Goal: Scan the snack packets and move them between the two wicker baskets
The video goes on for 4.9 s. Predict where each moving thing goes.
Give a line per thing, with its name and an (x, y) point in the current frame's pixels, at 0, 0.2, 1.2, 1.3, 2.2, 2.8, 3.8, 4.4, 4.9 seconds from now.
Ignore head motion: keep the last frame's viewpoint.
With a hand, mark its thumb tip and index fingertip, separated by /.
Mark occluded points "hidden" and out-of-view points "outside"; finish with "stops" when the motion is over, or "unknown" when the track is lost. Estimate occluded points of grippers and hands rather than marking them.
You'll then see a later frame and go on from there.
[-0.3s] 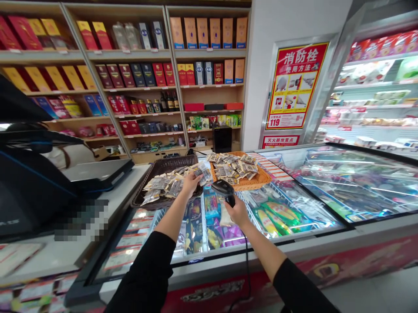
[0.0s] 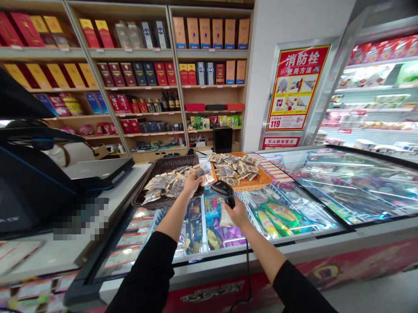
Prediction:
black handheld barcode scanner: (224, 191) (224, 191) (261, 185) (266, 185) (253, 186) (223, 189) (233, 190) (249, 187) (250, 188)
clear snack packet: hidden hidden hidden hidden (211, 171) (206, 172) (185, 163) hidden hidden
left hand: (206, 176)/(205, 175) (206, 175)/(205, 175) (204, 175)/(207, 167) (218, 177)/(223, 173) (209, 168)/(207, 173) (203, 173)/(200, 173) (181, 165)/(181, 164) (218, 182)/(226, 180) (225, 183)/(229, 177)
right hand: (225, 203)/(225, 199) (225, 203)/(225, 200) (256, 189)/(259, 193) (261, 188)/(264, 192) (248, 191)/(250, 195) (222, 200)/(223, 198) (229, 194)/(231, 197) (243, 189)/(245, 195) (244, 190)/(245, 195)

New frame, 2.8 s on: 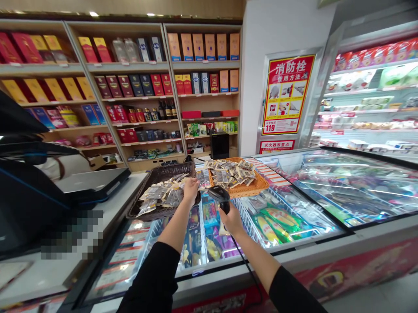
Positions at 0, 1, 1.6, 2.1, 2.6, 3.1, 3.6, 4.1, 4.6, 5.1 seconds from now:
black handheld barcode scanner: (221, 197) (230, 197) (247, 193) (248, 194) (248, 194) (228, 196) (224, 197) (235, 198) (237, 199) (252, 187)
clear snack packet: (203, 179) (182, 172) hidden hidden hidden hidden hidden hidden hidden hidden
clear snack packet: hidden hidden hidden (223, 174) (220, 173) (204, 175) (205, 180) (188, 178) hidden hidden
left hand: (200, 181)/(197, 181) (177, 173)/(178, 172) (216, 189)/(224, 186) (223, 189)/(226, 184) (221, 177)/(222, 175) (206, 178)/(204, 175) (208, 181)/(207, 178) (191, 178)/(183, 173) (189, 185)/(185, 173) unknown
right hand: (220, 208)/(220, 205) (227, 201)/(228, 205) (240, 196)/(242, 201) (241, 196)/(242, 201) (241, 197)/(242, 201) (225, 206)/(227, 206) (222, 208)/(223, 207) (230, 204)/(233, 208) (231, 203)/(235, 208) (246, 189)/(249, 193)

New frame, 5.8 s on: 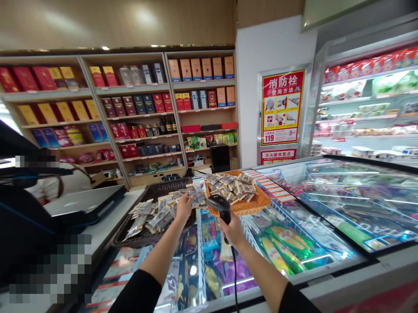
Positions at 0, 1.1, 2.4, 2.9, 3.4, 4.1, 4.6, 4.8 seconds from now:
black handheld barcode scanner: (221, 207) (226, 214) (244, 202) (222, 211) (224, 211) (225, 211) (244, 206) (250, 205)
clear snack packet: (197, 195) (186, 196) hidden hidden hidden hidden hidden hidden
clear snack packet: hidden hidden (224, 194) (200, 194) (202, 197) (199, 194) (185, 201) hidden
left hand: (193, 195)/(194, 197) (184, 195)/(179, 189) (223, 199)/(221, 195) (198, 198)/(197, 196) (200, 202)/(195, 202) (195, 199)/(193, 198) (181, 203)/(178, 195) (202, 196)/(206, 191)
right hand: (219, 219)/(221, 218) (221, 221)/(225, 225) (238, 207)/(240, 212) (221, 222)/(222, 222) (219, 222)/(222, 227) (221, 221)/(224, 226) unknown

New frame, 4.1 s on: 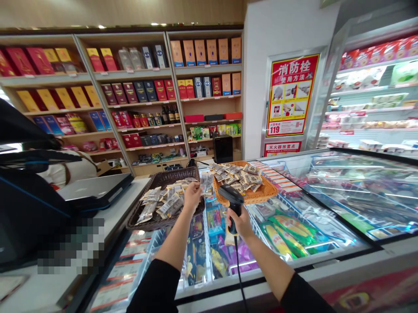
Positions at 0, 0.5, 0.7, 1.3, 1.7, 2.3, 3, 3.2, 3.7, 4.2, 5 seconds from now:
black handheld barcode scanner: (233, 198) (251, 195) (257, 194) (258, 192) (234, 196) (223, 202) (237, 202) (253, 194) (273, 190) (248, 192) (227, 201)
clear snack packet: (206, 183) (192, 188) hidden hidden hidden hidden hidden hidden hidden hidden hidden
clear snack packet: hidden hidden hidden (234, 184) (215, 177) (203, 187) (189, 189) hidden hidden hidden hidden
clear snack packet: hidden hidden hidden hidden hidden hidden hidden hidden (249, 175) (219, 177) (206, 184)
left hand: (202, 187)/(200, 186) (189, 190)/(186, 182) (210, 184)/(214, 179) (237, 195)/(240, 188) (212, 180)/(210, 186) (199, 189)/(199, 196) (180, 190)/(175, 181) (195, 185)/(198, 175) (253, 185)/(256, 177) (217, 181)/(215, 180) (206, 188)/(206, 186)

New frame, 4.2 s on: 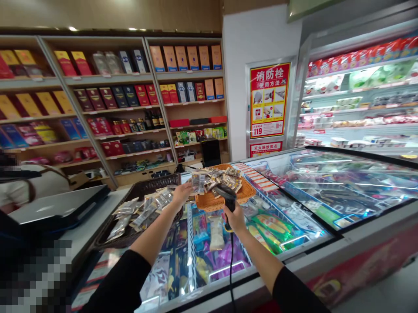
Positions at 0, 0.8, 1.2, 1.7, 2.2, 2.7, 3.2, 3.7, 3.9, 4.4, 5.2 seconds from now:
black handheld barcode scanner: (227, 197) (206, 208) (216, 209) (220, 206) (244, 193) (245, 194) (205, 216) (207, 215) (207, 214) (229, 209) (251, 194)
clear snack packet: (199, 183) (186, 192) (173, 192) (169, 205) hidden hidden hidden hidden hidden hidden hidden
clear snack packet: hidden hidden hidden hidden (217, 185) (209, 186) (198, 191) (186, 197) (177, 196) hidden hidden
left hand: (197, 188)/(195, 187) (185, 196)/(186, 194) (170, 196)/(165, 185) (163, 204)/(167, 197) (221, 196)/(219, 190) (208, 185)/(205, 183) unknown
right hand: (223, 206)/(226, 208) (204, 222)/(206, 222) (211, 217)/(214, 220) (215, 214)/(218, 217) (239, 199)/(242, 202) (239, 200)/(243, 204) (207, 230)/(207, 226) (207, 229)/(209, 226) (208, 229)/(210, 225) (224, 214)/(228, 217) (246, 198)/(249, 203)

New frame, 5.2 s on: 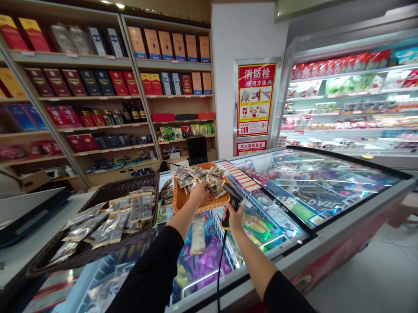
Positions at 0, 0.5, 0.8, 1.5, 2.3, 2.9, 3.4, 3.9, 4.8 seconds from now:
black handheld barcode scanner: (233, 197) (202, 204) (175, 222) (186, 217) (218, 204) (239, 195) (240, 197) (189, 216) (200, 213)
clear snack packet: (202, 183) (162, 196) (157, 200) (148, 203) (140, 191) hidden hidden hidden hidden
clear snack packet: hidden hidden hidden hidden hidden (214, 183) (195, 185) (161, 193) (144, 198)
left hand: (208, 191)/(209, 187) (157, 193)/(158, 194) (149, 197)/(150, 201) (140, 200)/(136, 195) (138, 190)/(138, 183) (214, 199)/(222, 192) (197, 192)/(198, 187) (160, 196)/(159, 195) (140, 199)/(136, 190)
right hand: (227, 201)/(231, 206) (198, 218)/(201, 220) (177, 239)/(178, 234) (184, 233)/(187, 232) (211, 211)/(215, 215) (234, 200)/(237, 204) (234, 202)/(237, 206) (186, 229)/(189, 230) (194, 224)/(199, 227)

